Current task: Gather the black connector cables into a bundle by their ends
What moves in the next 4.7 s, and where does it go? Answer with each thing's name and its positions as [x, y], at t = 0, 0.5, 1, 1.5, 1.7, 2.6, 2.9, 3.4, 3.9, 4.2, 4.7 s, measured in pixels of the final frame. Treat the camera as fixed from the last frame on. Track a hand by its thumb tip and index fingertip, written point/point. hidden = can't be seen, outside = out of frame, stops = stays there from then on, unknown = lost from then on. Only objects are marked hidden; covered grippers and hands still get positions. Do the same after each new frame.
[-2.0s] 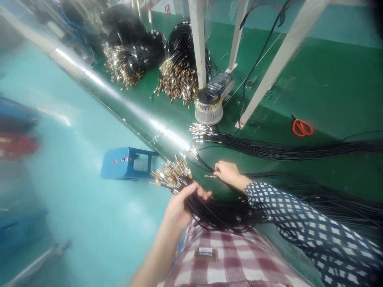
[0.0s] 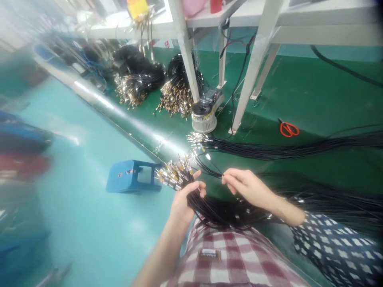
bundle of black connector cables: [203, 206] [199, 201] [199, 202] [197, 201] [201, 202] [197, 205] [197, 204] [192, 203] [189, 201] [194, 201] [196, 203]
black connector cable: hidden hidden [208, 168] [227, 169] [224, 191] hidden hidden hidden hidden hidden hidden
black connector cable: hidden hidden hidden hidden hidden hidden hidden hidden [201, 169] [217, 177] [219, 194]
left hand: [199, 182]/[201, 174] [196, 182]/[200, 180] [195, 183]/[194, 192] [187, 176]/[189, 177] [191, 175]/[193, 173] [189, 177]/[188, 183] [189, 176]/[189, 180] [185, 181]/[188, 182] [183, 180]/[183, 186] [187, 176]/[188, 174] [187, 177]/[187, 182]
right hand: [221, 179]/[221, 189] [204, 188]/[204, 198] [213, 172]/[214, 173] [230, 179]/[231, 182] [235, 197]/[235, 201] [227, 194]/[233, 199] [227, 196]/[225, 191] [197, 176]/[203, 187] [204, 169]/[206, 172] [222, 188]/[226, 193] [224, 198]/[227, 202]

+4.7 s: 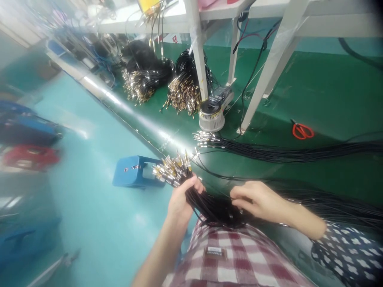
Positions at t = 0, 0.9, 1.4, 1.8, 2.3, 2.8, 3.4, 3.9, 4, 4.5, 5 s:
bundle of black connector cables: [205, 204] [204, 207] [204, 206] [204, 206] [204, 206] [198, 200] [200, 200] [204, 201] stops
black connector cable: hidden hidden hidden hidden hidden [204, 167] [226, 176] [233, 196] [232, 195] hidden hidden
left hand: [197, 177]/[195, 182] [199, 182]/[200, 180] [201, 181]/[203, 178] [199, 181]/[201, 178] [197, 179]/[199, 172] [191, 180]/[193, 180] [193, 174]/[193, 172] [198, 178]/[198, 174] [199, 179]/[198, 175] [197, 177]/[197, 175] [197, 177]/[198, 169]
right hand: [233, 201]/[236, 205] [203, 188]/[208, 191] [219, 191]/[222, 198] [235, 197]/[237, 199] [220, 175]/[220, 187] [204, 171]/[209, 169] [232, 185]/[237, 187] [249, 207]/[254, 208] [237, 200]/[241, 199] [241, 196]/[247, 200] [214, 176]/[213, 185]

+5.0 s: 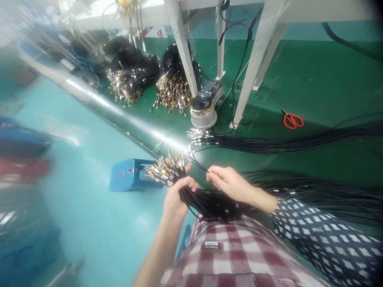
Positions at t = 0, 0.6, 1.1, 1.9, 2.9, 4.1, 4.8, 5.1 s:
bundle of black connector cables: [199, 201] [193, 198] [196, 199] [199, 198] [192, 199] [202, 210] [200, 215] [200, 217]
black connector cable: hidden [198, 165] [203, 162] [222, 189] hidden hidden hidden hidden
black connector cable: hidden hidden hidden hidden [202, 165] [229, 199] [202, 186] [207, 186]
left hand: [190, 179]/[191, 170] [184, 180]/[184, 182] [187, 175]/[187, 170] [190, 176]/[189, 177] [185, 179]/[187, 182] [194, 186]/[200, 181] [195, 192]/[200, 187] [191, 193]/[196, 189]
right hand: [208, 175]/[208, 184] [200, 170]/[202, 169] [208, 164]/[208, 167] [225, 190]/[231, 192] [203, 168]/[205, 167] [228, 203]/[231, 202] [204, 195]/[206, 207] [208, 194]/[213, 206]

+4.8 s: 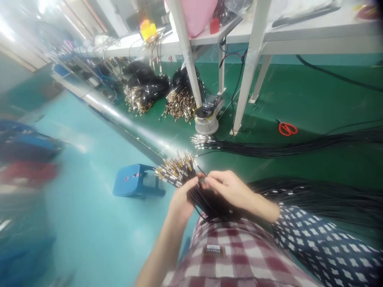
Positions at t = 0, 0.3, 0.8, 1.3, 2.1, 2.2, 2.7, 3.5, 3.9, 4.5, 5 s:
right hand: [206, 180]/[208, 191] [209, 179]/[213, 191] [204, 185]/[210, 196] [206, 185]/[210, 192] [203, 186]/[203, 189] [205, 185]/[205, 189] [202, 182]/[200, 185] [196, 169]/[198, 171] [197, 159]/[199, 160] [202, 156]/[202, 159] [202, 157]/[203, 160]

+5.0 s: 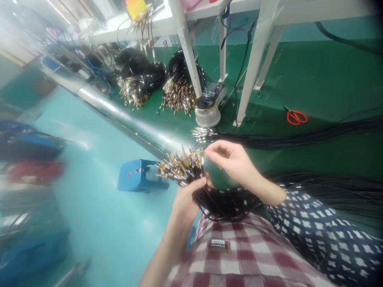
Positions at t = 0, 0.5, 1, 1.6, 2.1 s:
bundle of black connector cables: [207, 199] [207, 201] [206, 201] [204, 195] [207, 183]
left hand: [207, 179]/[207, 177] [207, 179]/[209, 176] [207, 179]/[210, 177] [203, 176]/[206, 174] [205, 164]/[205, 162]
right hand: [205, 155]/[206, 158] [198, 154]/[205, 160] [201, 158]/[208, 158] [206, 153]/[208, 159] [204, 203]/[203, 183]

